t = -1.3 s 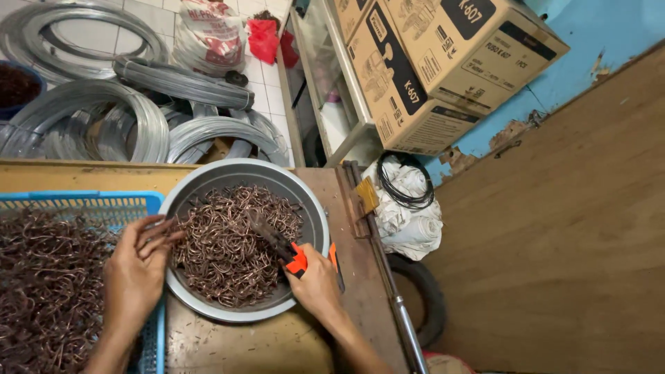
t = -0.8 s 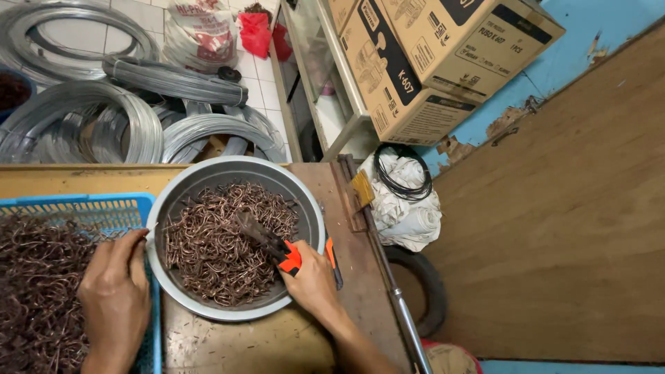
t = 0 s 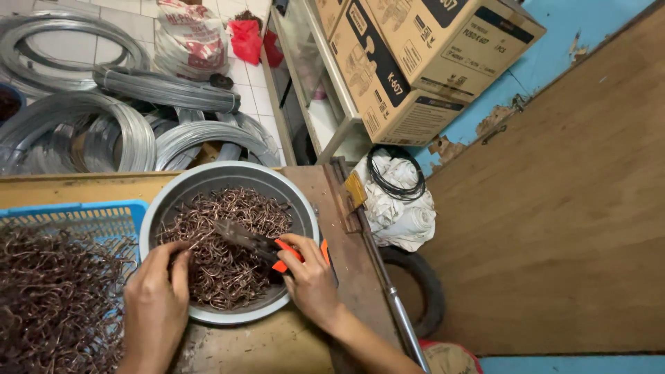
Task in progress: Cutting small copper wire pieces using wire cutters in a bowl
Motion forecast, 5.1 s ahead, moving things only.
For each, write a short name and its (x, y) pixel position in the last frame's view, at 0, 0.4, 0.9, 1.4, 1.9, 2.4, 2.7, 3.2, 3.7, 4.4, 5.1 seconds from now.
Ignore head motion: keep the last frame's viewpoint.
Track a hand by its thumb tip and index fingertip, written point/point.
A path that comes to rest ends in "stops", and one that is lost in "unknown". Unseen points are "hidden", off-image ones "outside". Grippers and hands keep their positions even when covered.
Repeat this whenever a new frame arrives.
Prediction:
orange and black wire cutters: (263, 246) (261, 248) (258, 249) (250, 264) (246, 259) (248, 251) (254, 244) (258, 232) (256, 232) (290, 223) (261, 252)
small copper wire piece: (196, 243) (205, 237) (208, 238) (200, 241) (199, 236) (199, 233) (208, 231) (207, 236) (208, 235) hidden hidden
left hand: (185, 259)/(185, 248) (195, 254)/(193, 243) (203, 253)/(204, 240) (196, 252)/(193, 239) (196, 245)/(193, 236) (194, 244)/(188, 233) (206, 241)/(199, 231) (204, 246)/(201, 253) (207, 246)/(204, 252) (233, 230)/(231, 229) (133, 292)/(121, 280)
right hand: (293, 266)/(281, 253) (290, 262)/(278, 254) (296, 261)/(278, 251) (273, 296)/(264, 278) (274, 295)/(265, 276) (269, 283)/(272, 224) (284, 274)/(271, 234) (293, 244)/(289, 219) (290, 250)/(281, 228) (307, 244)/(308, 234) (281, 270)/(283, 260)

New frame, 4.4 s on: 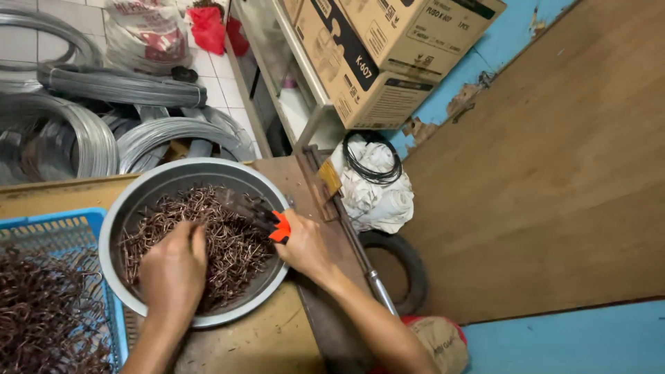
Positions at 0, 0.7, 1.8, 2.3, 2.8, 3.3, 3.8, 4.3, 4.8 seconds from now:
orange and black wire cutters: (262, 217) (234, 249) (225, 256) (226, 255) (226, 255) (225, 255) (225, 256) (228, 254) (240, 246)
small copper wire piece: hidden hidden hidden hidden hidden hidden hidden (59, 314) (114, 277)
left hand: (200, 230)/(198, 229) (96, 306)/(81, 294) (78, 319)/(73, 308) (83, 307)/(81, 303) (73, 308)/(60, 301) (87, 326)/(81, 302) (76, 323)/(64, 317) (62, 319)/(54, 319) (113, 286)/(110, 283)
right hand: (281, 236)/(281, 227) (257, 265)/(258, 256) (258, 270)/(251, 260) (255, 270)/(253, 261) (257, 265)/(253, 259) (261, 267)/(254, 261) (256, 267)/(255, 264) (256, 269)/(253, 246) (241, 259)/(251, 255)

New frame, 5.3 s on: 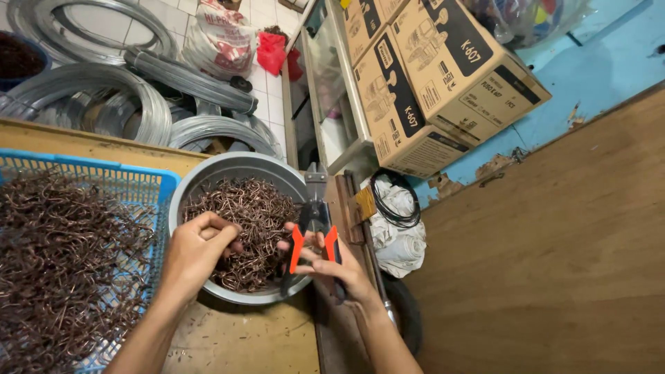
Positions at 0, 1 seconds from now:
orange and black wire cutters: (315, 216) (293, 228)
right hand: (311, 266)/(320, 245) (333, 270)/(309, 248)

